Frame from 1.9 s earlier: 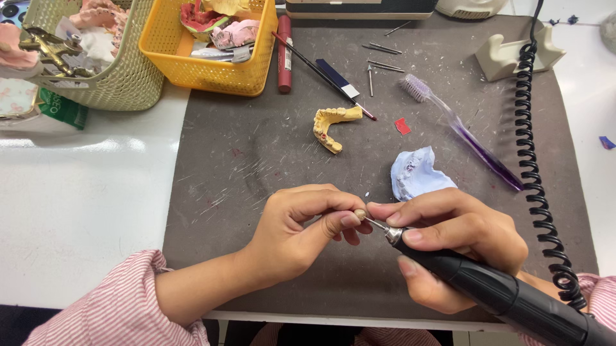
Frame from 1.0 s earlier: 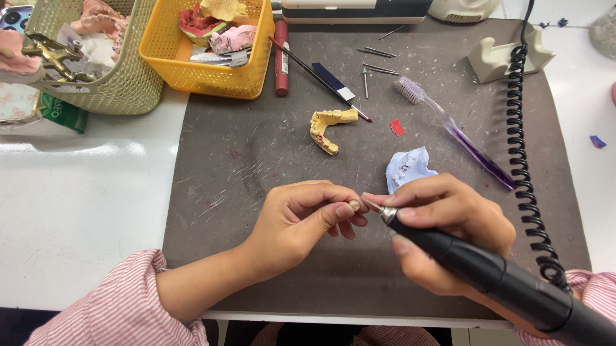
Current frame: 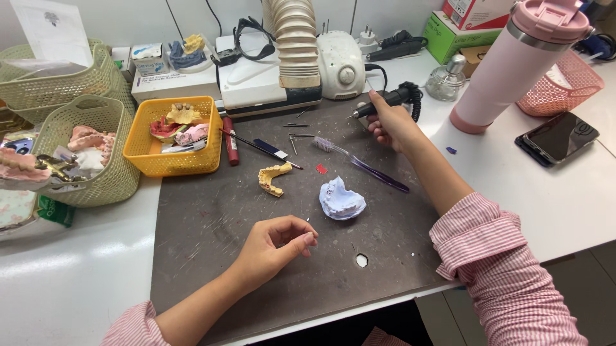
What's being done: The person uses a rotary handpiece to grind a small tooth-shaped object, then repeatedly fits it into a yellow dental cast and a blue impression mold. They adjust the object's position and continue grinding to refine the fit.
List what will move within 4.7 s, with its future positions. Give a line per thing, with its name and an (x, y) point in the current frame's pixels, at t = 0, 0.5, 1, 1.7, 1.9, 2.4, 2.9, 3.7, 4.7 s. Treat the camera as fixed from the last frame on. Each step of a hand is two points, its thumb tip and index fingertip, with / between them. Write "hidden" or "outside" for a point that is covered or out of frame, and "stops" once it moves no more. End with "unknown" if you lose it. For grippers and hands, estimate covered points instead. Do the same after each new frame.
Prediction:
small tooth-shaped crown: (314, 235) (313, 233) (314, 230) (318, 200) (313, 203) (315, 210) (313, 210) (307, 202) (304, 200)
purple toothbrush: (358, 161) (358, 161) (358, 161) (363, 151) (360, 159) (352, 192) (362, 174) (363, 163) (352, 175)
left hand: (309, 239)/(314, 238) (310, 238)/(315, 237) (308, 233)/(314, 233) (310, 202)/(321, 202) (307, 204)/(316, 205) (310, 211)/(318, 210) (308, 212)/(312, 212) (306, 209)/(304, 199) (304, 206)/(302, 199)
right hand: (373, 92)/(370, 120) (344, 75)/(361, 75) (340, 82)/(339, 79) (374, 164)/(370, 154) (373, 169)/(359, 157) (368, 191)/(348, 175) (372, 183)/(354, 165) (371, 175)/(355, 158) (361, 181)/(344, 161)

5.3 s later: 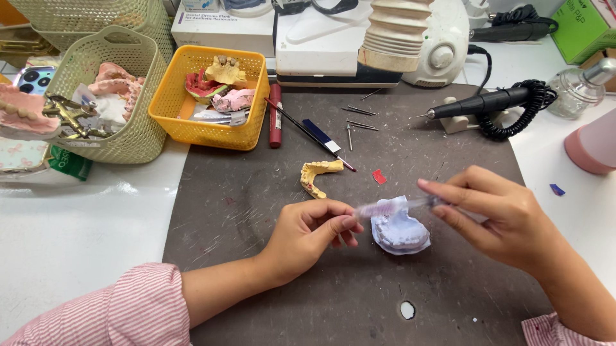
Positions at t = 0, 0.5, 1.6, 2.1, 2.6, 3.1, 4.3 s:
small tooth-shaped crown: (355, 215) (354, 210) (409, 189) (373, 230) (361, 230) (370, 238) hidden
purple toothbrush: (426, 202) (446, 162) (454, 219) stops
yellow dental cast: (315, 175) (315, 175) (317, 178) (353, 218) (357, 225) (368, 238) (345, 227)
left hand: (347, 220)/(357, 219) (346, 211)/(358, 214) (333, 204)/(314, 153) (365, 242)/(365, 180) (372, 249)/(367, 185) (369, 257)/(374, 218) (353, 254)/(341, 172)
right hand: (439, 210)/(425, 181) (453, 179)/(449, 151) (416, 198)/(414, 185) (386, 236)/(380, 224) (377, 245)/(369, 229) (393, 254)/(389, 212) (404, 235)/(383, 201)

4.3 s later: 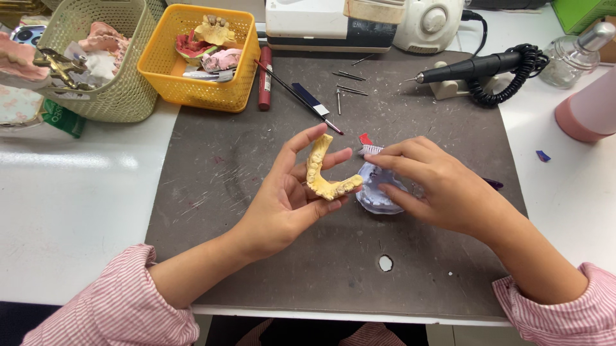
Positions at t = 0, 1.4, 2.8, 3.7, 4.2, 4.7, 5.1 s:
yellow dental cast: (325, 179) (327, 188) (339, 189) (338, 196) (341, 195) stops
pale blue dental mold: (381, 190) (433, 126) (366, 183) stops
left hand: (332, 203)/(323, 126) (336, 214)/(327, 141) (343, 219)/(337, 146) (338, 223)/(331, 147) (344, 225)/(332, 149) (338, 217)/(336, 145) (340, 220)/(334, 143)
right hand: (385, 192)/(366, 158) (462, 106)/(416, 112) (382, 197)/(386, 148) (375, 206)/(367, 163) (380, 201)/(369, 160) (376, 205)/(370, 159) (377, 206)/(376, 170)

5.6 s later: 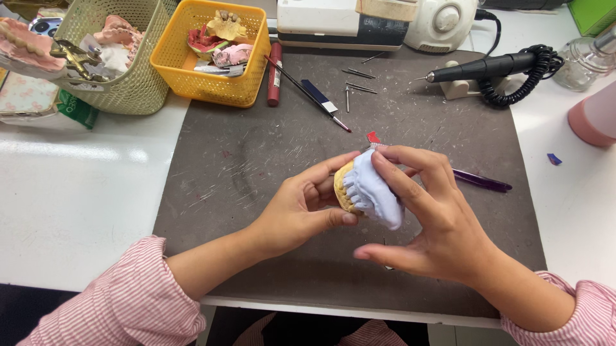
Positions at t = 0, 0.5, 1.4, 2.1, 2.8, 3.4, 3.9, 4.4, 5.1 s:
yellow dental cast: (345, 187) (374, 235) (374, 224) (369, 251) (346, 208) (349, 207) (346, 199) (361, 216) (351, 214)
pale blue dental mold: (373, 189) (388, 212) (367, 191) (370, 220) (364, 190) (369, 199) (363, 186) (371, 191) (357, 192)
left hand: (352, 221)/(360, 155) (367, 236)/(384, 186) (356, 240)/(349, 164) (362, 253)/(361, 187) (341, 196)/(356, 175) (347, 194)/(360, 179) (339, 191)/(350, 164) (353, 233)/(360, 151) (350, 229)/(357, 163)
right hand: (362, 249)/(374, 160) (370, 228)/(388, 173) (374, 246)/(385, 171) (368, 264)/(389, 204) (370, 223)/(382, 170) (374, 194)/(368, 161) (345, 228)/(362, 157) (365, 229)/(377, 169) (362, 223)/(369, 185)

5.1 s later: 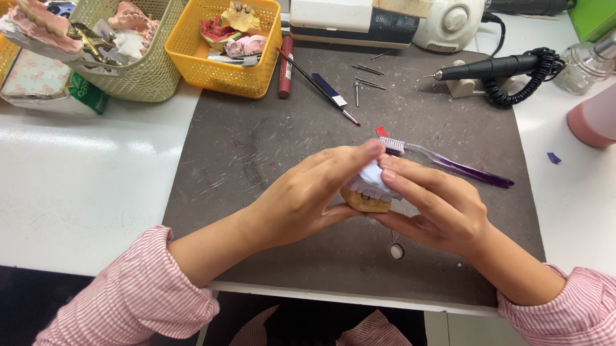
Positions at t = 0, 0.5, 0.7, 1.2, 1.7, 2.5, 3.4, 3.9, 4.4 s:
small tooth-shaped crown: hidden hidden hidden hidden hidden hidden (465, 79) (459, 94) (456, 95)
yellow dental cast: (365, 201) (363, 196) (367, 199) (342, 125) outside (471, 36) (452, 91) (447, 110) (444, 111)
pale blue dental mold: (372, 180) (365, 174) (370, 178) (348, 95) outside outside (469, 43) (459, 63) (456, 65)
left hand: (363, 217)/(377, 149) (348, 192)/(368, 149) (355, 203)/(372, 153) (341, 137)/(335, 76) outside (445, 50)/outside (431, 131)/(458, 16) (418, 153)/(428, 63) (416, 153)/(427, 60)

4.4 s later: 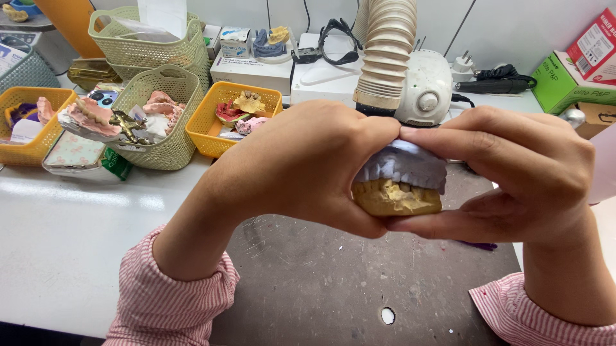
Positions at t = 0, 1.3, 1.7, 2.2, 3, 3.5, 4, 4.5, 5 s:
small tooth-shaped crown: (404, 187) hidden hidden hidden hidden (415, 97) (420, 95) (425, 88) hidden
yellow dental cast: (397, 199) (389, 88) (383, 109) (388, 127) (397, 156) (414, 111) (426, 103) (426, 99) (361, 119)
pale blue dental mold: (401, 165) (364, 60) (359, 60) (389, 113) (387, 77) (394, 65) (396, 67) (402, 64) (340, 98)
left hand: (380, 230)/(383, 159) (388, 61)/(387, 32) (403, 55)/(385, 28) (415, 151)/(404, 79) (429, 108)/(409, 44) (373, 138)/(416, 9) (385, 138)/(408, 6) (389, 93)/(394, 5) (382, 164)/(340, 75)
right hand: (394, 205)/(422, 129) (376, 119)/(401, 67) (368, 134)/(394, 59) (394, 193)/(425, 88) (383, 163)/(422, 71) (383, 152)/(450, 55) (387, 148)/(460, 52) (389, 142)/(458, 46) (340, 142)/(368, 79)

